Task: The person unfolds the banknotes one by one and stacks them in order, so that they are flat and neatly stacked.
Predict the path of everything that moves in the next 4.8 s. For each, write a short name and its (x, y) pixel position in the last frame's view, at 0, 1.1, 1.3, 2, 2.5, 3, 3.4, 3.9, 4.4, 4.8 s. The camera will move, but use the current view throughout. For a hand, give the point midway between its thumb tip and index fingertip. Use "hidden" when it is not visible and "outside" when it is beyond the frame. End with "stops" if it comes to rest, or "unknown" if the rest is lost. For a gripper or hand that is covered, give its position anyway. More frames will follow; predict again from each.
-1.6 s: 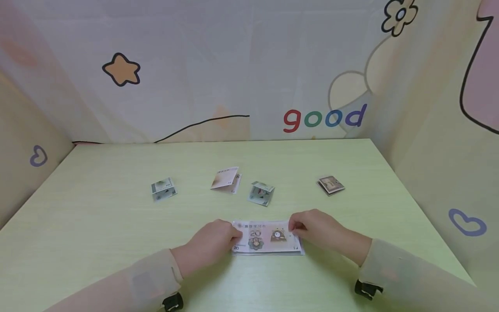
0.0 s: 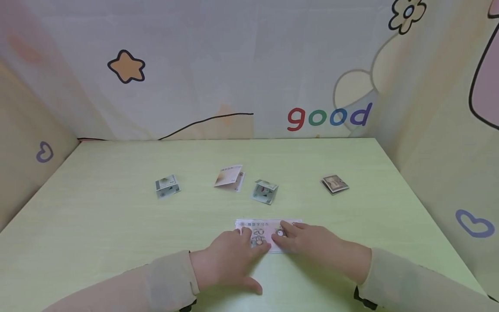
pale pink 20 banknote: (229, 178) (229, 178) (232, 177) (235, 179) (225, 179) (222, 178) (230, 187) (244, 199) (255, 203) (258, 209)
left hand: (269, 259) (247, 205) (239, 183) (237, 177) (213, 168) (204, 175) (210, 186) (221, 196) (228, 200) (230, 201)
right hand: (286, 236) (281, 242) (281, 242) (281, 242) (281, 242) (279, 243) (273, 241) (276, 210) (288, 208) (291, 210)

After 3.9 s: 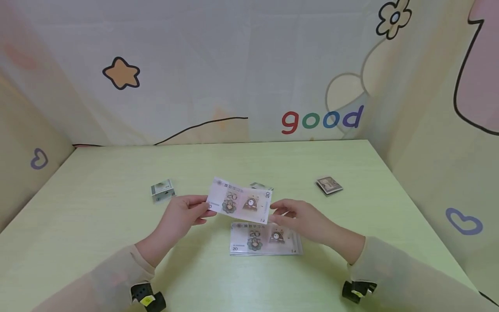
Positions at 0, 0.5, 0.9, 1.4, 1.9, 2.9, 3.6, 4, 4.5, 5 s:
pale pink 20 banknote: (239, 201) (250, 205) (253, 211) (260, 222) (264, 229) (265, 237) stops
left hand: (217, 199) (223, 203) (226, 203) (232, 216) (237, 223) (239, 228) (243, 230) (240, 236) (238, 236) (239, 232)
right hand: (271, 211) (283, 209) (286, 211) (291, 218) (292, 222) (291, 231) (291, 235) (290, 238) (267, 248) (268, 252)

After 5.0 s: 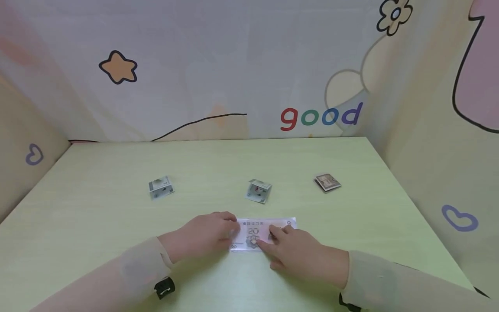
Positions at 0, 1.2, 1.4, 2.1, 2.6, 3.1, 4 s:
pale green 2 banknote: (161, 187) (162, 186) (163, 186) (175, 183) (206, 194) (224, 208) (243, 214)
left hand: (237, 229) (165, 187) (164, 184) (164, 177) (191, 188) (209, 201) (224, 207)
right hand: (266, 249) (266, 250) (266, 250) (264, 249) (262, 247) (263, 244) (267, 203)

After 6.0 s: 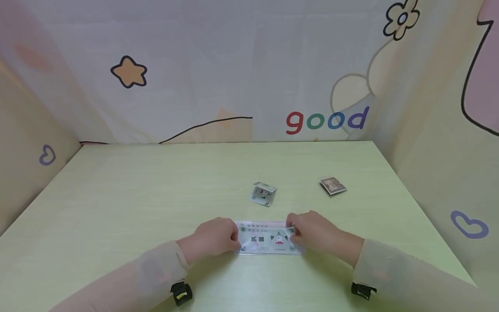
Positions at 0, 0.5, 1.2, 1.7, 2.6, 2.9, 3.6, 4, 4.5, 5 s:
pale green 2 banknote: (264, 193) (264, 193) (264, 193) (263, 194) (281, 193) (280, 220) (268, 236) (267, 235) (265, 234) (268, 237)
left hand: (239, 240) (248, 243) (250, 255) (250, 255) (251, 254) (251, 253) (243, 250) stops
right hand: (289, 230) (289, 231) (278, 200) (272, 189) (282, 175) (272, 201) (262, 221) (266, 221) (277, 242) (280, 244)

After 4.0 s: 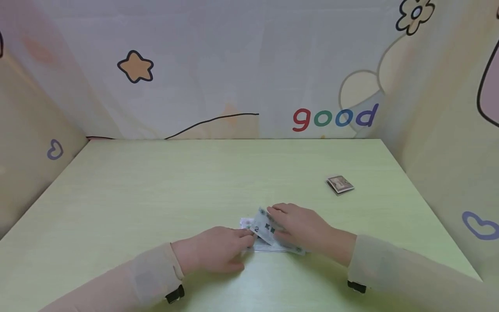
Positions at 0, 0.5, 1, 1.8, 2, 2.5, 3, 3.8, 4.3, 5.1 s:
small brown banknote: (340, 184) (340, 184) (340, 184) (340, 184) (340, 184) (340, 184) (340, 184) (338, 182) (338, 184) (327, 183)
left hand: (249, 250) (247, 250) (246, 248) (250, 243) (255, 244) (263, 251) (275, 255) (273, 254) (273, 254) (275, 246)
right hand: (272, 219) (283, 241) (286, 242) (284, 243) (284, 242) (286, 243) (300, 225) (336, 180) (344, 179) (330, 177)

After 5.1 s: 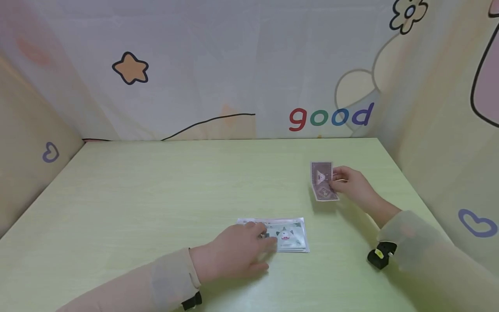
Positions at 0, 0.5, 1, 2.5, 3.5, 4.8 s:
small brown banknote: (324, 182) (297, 201) (287, 214) (276, 219) (273, 228) (273, 237)
left hand: (272, 246) (269, 210) (267, 199) (257, 205) (253, 218) (252, 234)
right hand: (326, 177) (302, 189) (290, 198) (292, 210) (290, 217) (294, 239)

